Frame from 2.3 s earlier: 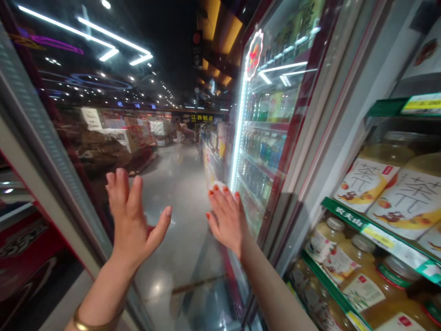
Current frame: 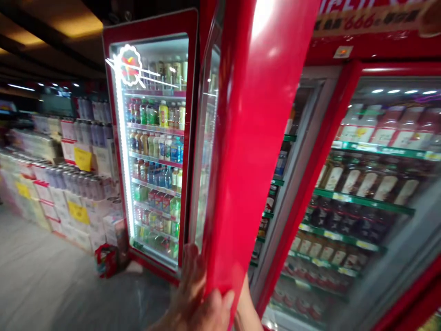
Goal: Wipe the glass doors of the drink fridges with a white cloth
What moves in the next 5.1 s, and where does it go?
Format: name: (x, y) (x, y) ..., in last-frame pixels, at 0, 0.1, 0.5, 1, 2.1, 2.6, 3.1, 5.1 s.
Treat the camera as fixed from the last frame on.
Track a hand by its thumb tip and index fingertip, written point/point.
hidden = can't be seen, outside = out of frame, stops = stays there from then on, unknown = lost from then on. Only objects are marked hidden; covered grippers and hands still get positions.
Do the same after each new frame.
white cloth: hidden hidden (322, 250) (289, 206) (262, 181) (238, 180) (223, 175) (229, 179)
red-framed glass fridge door: hidden (236, 176) (258, 180) (242, 166) (238, 171) stops

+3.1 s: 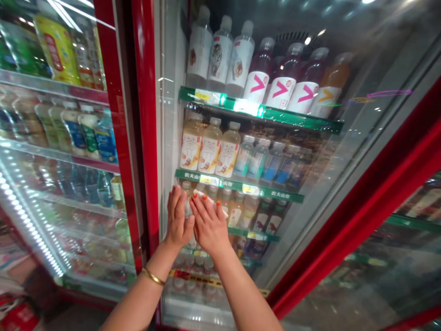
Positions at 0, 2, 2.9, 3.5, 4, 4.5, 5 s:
white cloth: (205, 195) (219, 203) (266, 203) (289, 235) (289, 231) (294, 241) (320, 231)
left hand: (192, 215)/(185, 196) (190, 209)/(176, 184) (230, 207)/(230, 188) (230, 208)/(231, 189) (259, 229)/(267, 210) (268, 242)/(275, 226) (247, 232)/(252, 214)
right hand: (202, 219)/(199, 201) (199, 219)/(207, 197) (251, 221)/(264, 205) (262, 247)/(277, 234) (272, 245)/(281, 228) (276, 250)/(291, 237) (287, 236)/(308, 225)

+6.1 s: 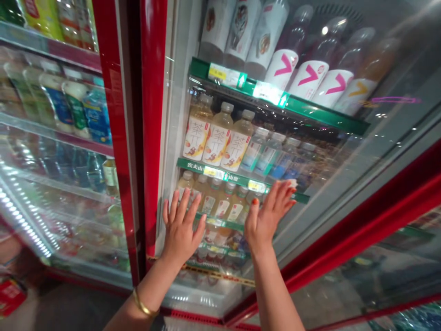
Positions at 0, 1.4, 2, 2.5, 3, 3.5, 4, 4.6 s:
white cloth: (291, 186) (195, 191) (170, 187) (192, 171) (218, 173) (249, 190) (260, 208) (249, 196)
left hand: (202, 216)/(198, 196) (201, 212)/(199, 193) (196, 201)/(182, 183) (215, 195)/(207, 175) (236, 195)/(237, 173) (257, 210)/(266, 190) (271, 233)/(289, 215) (256, 210)/(281, 200)
right hand: (251, 202)/(274, 187) (229, 229)/(238, 206) (269, 227)/(283, 216) (267, 229)/(279, 218) (267, 223)/(286, 209) (258, 212)/(277, 196) (277, 216)/(304, 205) (293, 223)/(324, 210)

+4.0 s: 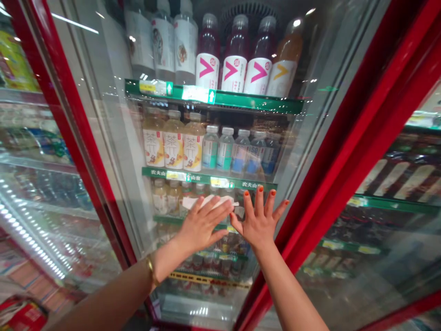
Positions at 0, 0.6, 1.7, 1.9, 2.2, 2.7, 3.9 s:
white cloth: (210, 202) (190, 192) (169, 174) (177, 213) (174, 197) (178, 216) (166, 178)
left hand: (227, 226)/(234, 205) (207, 205)/(220, 191) (194, 199)/(180, 178) (192, 223)/(189, 208) (188, 213)/(176, 195) (191, 231)/(188, 211) (187, 201)/(176, 181)
right hand: (234, 208)/(244, 193) (245, 213)/(261, 194) (219, 214)/(230, 193) (212, 219)/(215, 203) (216, 218)/(218, 204) (219, 218)/(220, 204) (226, 225)/(223, 207)

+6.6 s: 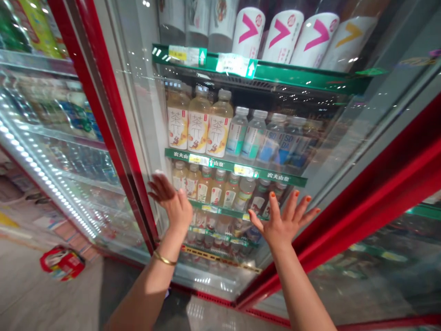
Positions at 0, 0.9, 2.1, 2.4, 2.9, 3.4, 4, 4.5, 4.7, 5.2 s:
white cloth: hidden (154, 138) (210, 196) (241, 168) (268, 194) (252, 204) (216, 180) (148, 169) (197, 169) (194, 180)
right hand: (250, 208)/(271, 194) (253, 209)/(271, 196) (265, 210)/(272, 196) (264, 209)/(280, 198) (270, 215)/(296, 207) (272, 223)/(298, 213) (263, 214)/(274, 200) (209, 196)/(196, 180) (205, 200)/(200, 185) (208, 190)/(205, 171)

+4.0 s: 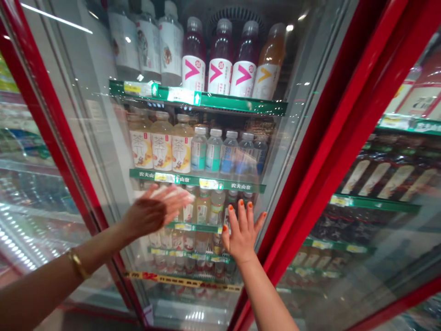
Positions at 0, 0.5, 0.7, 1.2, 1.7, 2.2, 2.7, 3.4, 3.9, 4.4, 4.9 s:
white cloth: (175, 195) (103, 191) (160, 186) (157, 198) (186, 208) (180, 218) (179, 225) (140, 169) (153, 180) (112, 173) (121, 186)
left hand: (175, 205)/(193, 196) (136, 207)/(115, 189) (165, 210)/(159, 190) (164, 218)/(158, 198) (189, 222)/(194, 205) (183, 226)/(192, 213) (184, 233)/(192, 217) (159, 195)/(150, 172) (162, 203)/(162, 183) (137, 196)/(121, 172) (138, 205)/(124, 185)
right hand: (227, 224)/(230, 209) (172, 212)/(156, 197) (170, 217)/(162, 201) (172, 206)/(164, 188) (206, 212)/(203, 196) (218, 214)/(217, 196) (218, 215)/(216, 198) (213, 215)/(214, 198) (216, 214)/(216, 197) (214, 215)/(212, 198) (215, 215)/(215, 199)

